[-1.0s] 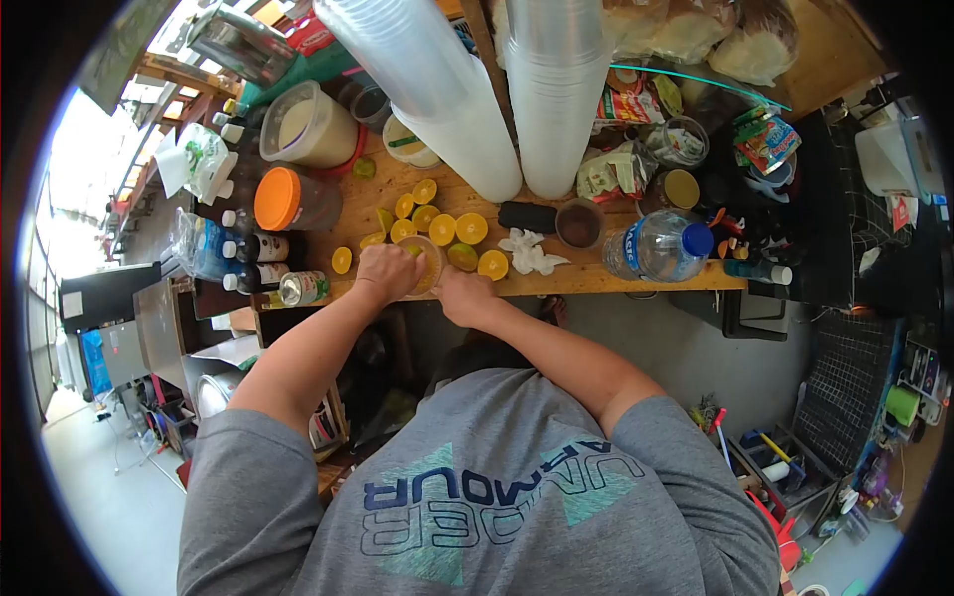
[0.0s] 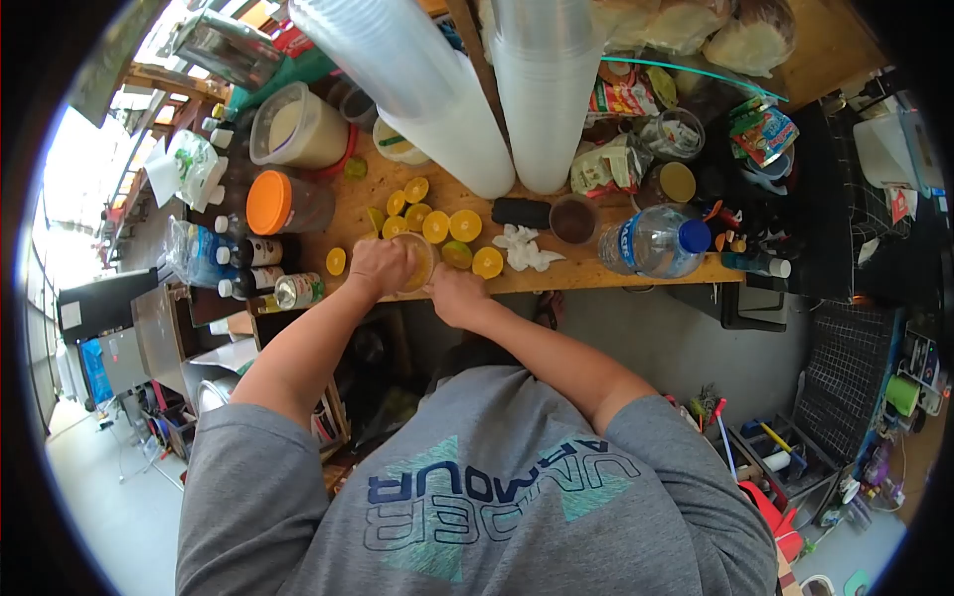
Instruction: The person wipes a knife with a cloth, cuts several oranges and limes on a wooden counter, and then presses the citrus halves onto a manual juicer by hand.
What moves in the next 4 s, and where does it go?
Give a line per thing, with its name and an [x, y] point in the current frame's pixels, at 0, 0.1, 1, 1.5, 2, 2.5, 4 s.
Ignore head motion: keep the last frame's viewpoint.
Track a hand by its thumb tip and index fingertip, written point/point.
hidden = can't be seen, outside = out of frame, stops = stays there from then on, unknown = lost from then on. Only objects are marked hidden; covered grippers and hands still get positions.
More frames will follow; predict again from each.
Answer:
squeezed orange half: [400, 255] [400, 256] [400, 258] [396, 254] [399, 256] [400, 255] [323, 194]
left hand: [414, 249]/[394, 262] [410, 244]/[394, 263] [415, 249]/[396, 264] [403, 239]/[387, 257] [414, 245]/[396, 265] [414, 251]/[402, 264] [330, 180]/[334, 191]
right hand: [427, 288]/[443, 279] [427, 289]/[443, 281] [427, 290]/[442, 281] [433, 289]/[443, 281] [432, 290]/[443, 283] [428, 289]/[443, 280] [455, 312]/[475, 307]

